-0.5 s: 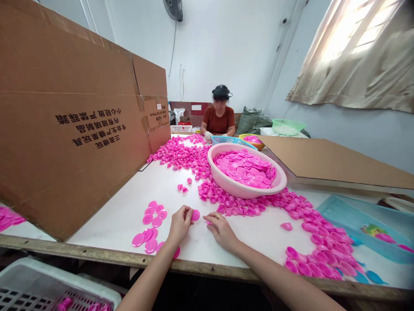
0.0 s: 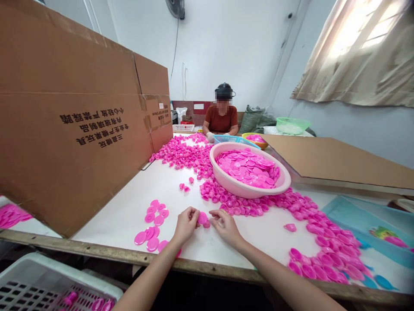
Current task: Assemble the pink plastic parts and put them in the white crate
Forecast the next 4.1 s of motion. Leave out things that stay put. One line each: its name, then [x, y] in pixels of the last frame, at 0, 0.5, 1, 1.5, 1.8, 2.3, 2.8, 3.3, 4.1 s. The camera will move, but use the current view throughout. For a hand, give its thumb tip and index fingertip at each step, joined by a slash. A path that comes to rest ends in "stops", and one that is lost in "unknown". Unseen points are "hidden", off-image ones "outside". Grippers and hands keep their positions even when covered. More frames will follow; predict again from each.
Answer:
pink plastic disc: [202, 218] [208, 222] [209, 225] [189, 231] hidden hidden hidden hidden hidden
pink plastic disc: hidden hidden hidden hidden hidden [161, 215] [198, 212] [209, 216] [215, 223]
pink plastic cup piece: hidden hidden hidden hidden [221, 211] [212, 222] [208, 221] [212, 222] hidden
left hand: [199, 210]/[199, 216] [203, 214]/[202, 219] [208, 206]/[208, 201] [192, 209]/[189, 216] [95, 244]/[84, 251] [163, 215]/[162, 214] [198, 207]/[196, 209] [208, 210]/[206, 212] [213, 203]/[214, 201]
right hand: [211, 219]/[209, 213] [208, 220]/[209, 218] [207, 221]/[209, 217] [205, 217]/[204, 218] [222, 210]/[219, 209] [213, 224]/[212, 214] [208, 214]/[209, 221] [215, 210]/[212, 214] [213, 219]/[215, 218]

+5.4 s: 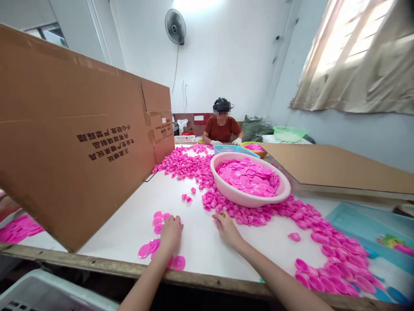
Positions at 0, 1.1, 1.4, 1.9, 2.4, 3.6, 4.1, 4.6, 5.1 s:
pink plastic disc: hidden [202, 216] [208, 231] [209, 236] [211, 243] hidden hidden hidden hidden
pink plastic cup piece: [217, 215] [208, 237] [208, 238] hidden hidden hidden hidden hidden hidden
pink plastic disc: [158, 229] [158, 229] [158, 229] [158, 229] [158, 229] [177, 223] [211, 230] [215, 231] [213, 236]
left hand: [181, 223]/[180, 223] [198, 211]/[198, 212] [205, 223]/[205, 224] [206, 228]/[207, 228] [208, 217]/[210, 213] [178, 222]/[178, 225] [209, 223]/[209, 225] [211, 225]/[211, 227] [211, 213]/[208, 210]
right hand: [219, 221]/[213, 217] [208, 243]/[205, 235] [214, 227]/[213, 225] [210, 234]/[210, 236] [207, 236]/[212, 236] [214, 239]/[215, 235] [215, 225]/[213, 224] [216, 227]/[215, 228] [214, 229]/[215, 230]

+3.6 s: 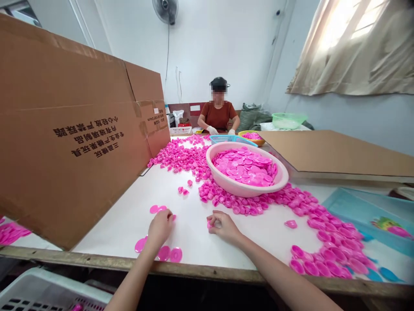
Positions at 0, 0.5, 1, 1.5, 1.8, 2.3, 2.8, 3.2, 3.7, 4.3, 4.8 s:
pink plastic disc: [173, 217] [208, 221] [211, 223] [209, 227] [211, 229] hidden hidden hidden hidden hidden hidden
pink plastic disc: [159, 212] [159, 212] [159, 212] [159, 212] [159, 212] [159, 212] [163, 214] [204, 213] [207, 221] [209, 223] [128, 257]
pink plastic cup piece: hidden hidden hidden hidden hidden hidden [213, 210] [207, 221] [209, 225] hidden hidden
left hand: [173, 216]/[173, 219] [205, 216]/[205, 217] [207, 217]/[207, 219] [207, 205]/[204, 202] [207, 207]/[206, 206] [160, 227]/[156, 232] [167, 213]/[163, 212] [203, 210]/[202, 211] [206, 214]/[205, 217] [205, 206]/[205, 205] [124, 241]/[129, 244]
right hand: [210, 230]/[211, 227] [211, 217]/[209, 216] [212, 218]/[211, 219] [210, 220]/[211, 221] [211, 222]/[213, 225] [212, 206]/[211, 203] [213, 212]/[208, 205] [211, 212]/[208, 209] [208, 218]/[209, 221] [208, 220]/[210, 222] [206, 213]/[204, 211]

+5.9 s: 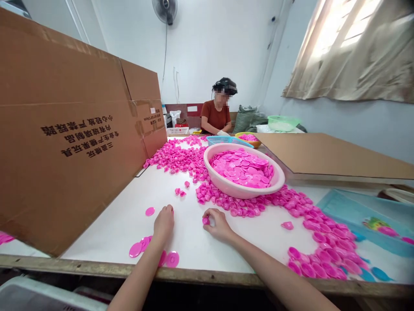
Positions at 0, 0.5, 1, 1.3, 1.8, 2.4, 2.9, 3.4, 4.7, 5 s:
pink plastic disc: [172, 209] [197, 217] [205, 221] [204, 226] [205, 226] hidden hidden hidden hidden hidden
pink plastic disc: [150, 212] [150, 212] [150, 212] [150, 212] [150, 212] [150, 212] [150, 212] [179, 217] [201, 231] [101, 270]
pink plastic cup piece: hidden hidden hidden hidden hidden [213, 213] [206, 215] [198, 228] [202, 233] hidden
left hand: [171, 211]/[173, 213] [194, 211]/[197, 211] [200, 215]/[201, 220] [205, 203]/[202, 197] [204, 202]/[202, 197] [58, 306]/outside [140, 212]/[140, 208] [182, 218]/[178, 206] [200, 209]/[200, 215] [100, 249]/[98, 255]
right hand: [207, 225]/[205, 220] [208, 214]/[204, 212] [204, 222]/[204, 219] [206, 225]/[206, 221] [206, 225]/[207, 221] [219, 205]/[215, 198] [208, 215]/[202, 211] [201, 225]/[197, 218] [199, 225]/[201, 227] [205, 206]/[202, 200]

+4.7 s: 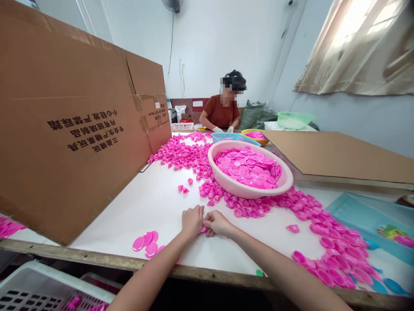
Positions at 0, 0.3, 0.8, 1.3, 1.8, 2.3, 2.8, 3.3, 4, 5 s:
pink plastic disc: [203, 229] [106, 261] hidden hidden hidden hidden hidden hidden hidden hidden
pink plastic disc: [154, 236] [154, 236] [154, 236] [162, 220] [208, 226] [210, 229] [195, 236] hidden hidden hidden
pink plastic cup piece: hidden hidden [203, 216] [208, 229] [210, 231] hidden hidden hidden hidden hidden
pink plastic disc: [139, 244] [139, 244] [139, 244] [139, 244] [139, 244] [139, 244] [139, 244] [139, 244] [168, 223] [208, 235]
pink plastic cup piece: hidden hidden hidden hidden hidden hidden hidden [213, 201] [205, 236] [208, 237]
left hand: [203, 208]/[203, 214] [105, 241]/[103, 247] [106, 254]/[107, 250] [162, 220]/[161, 221] [210, 223]/[205, 224] [206, 211]/[205, 209] [194, 215]/[193, 212] outside [172, 221]/[173, 220] [205, 214]/[204, 211]
right hand: [201, 224]/[203, 226] [208, 204]/[205, 199] [204, 218]/[199, 209] [207, 214]/[203, 215] [207, 223]/[207, 225] [207, 225]/[210, 224] [201, 224]/[201, 225] [213, 202]/[211, 198] [206, 219]/[203, 217] [205, 227]/[210, 231]

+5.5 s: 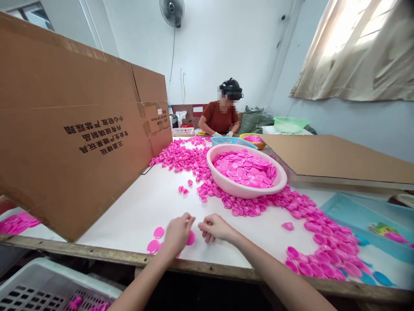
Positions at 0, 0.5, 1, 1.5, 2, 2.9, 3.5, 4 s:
pink plastic disc: [190, 238] [74, 304] hidden hidden hidden hidden hidden hidden
pink plastic disc: [158, 232] [158, 232] [160, 228] [204, 221] [209, 228] [208, 233] hidden hidden
pink plastic cup piece: hidden hidden [213, 214] [207, 226] [209, 231] hidden hidden hidden
left hand: [189, 216]/[188, 221] [84, 292]/[83, 298] [160, 228]/[161, 226] [204, 216]/[202, 216] [208, 218]/[207, 220] [209, 210]/[207, 213] outside [156, 240]/[158, 238]
right hand: [201, 219]/[204, 225] [225, 199]/[223, 196] [217, 218]/[210, 209] [209, 231]/[206, 217] [209, 222]/[210, 226] [204, 228]/[206, 228] [227, 205]/[224, 206] [209, 222]/[204, 216]

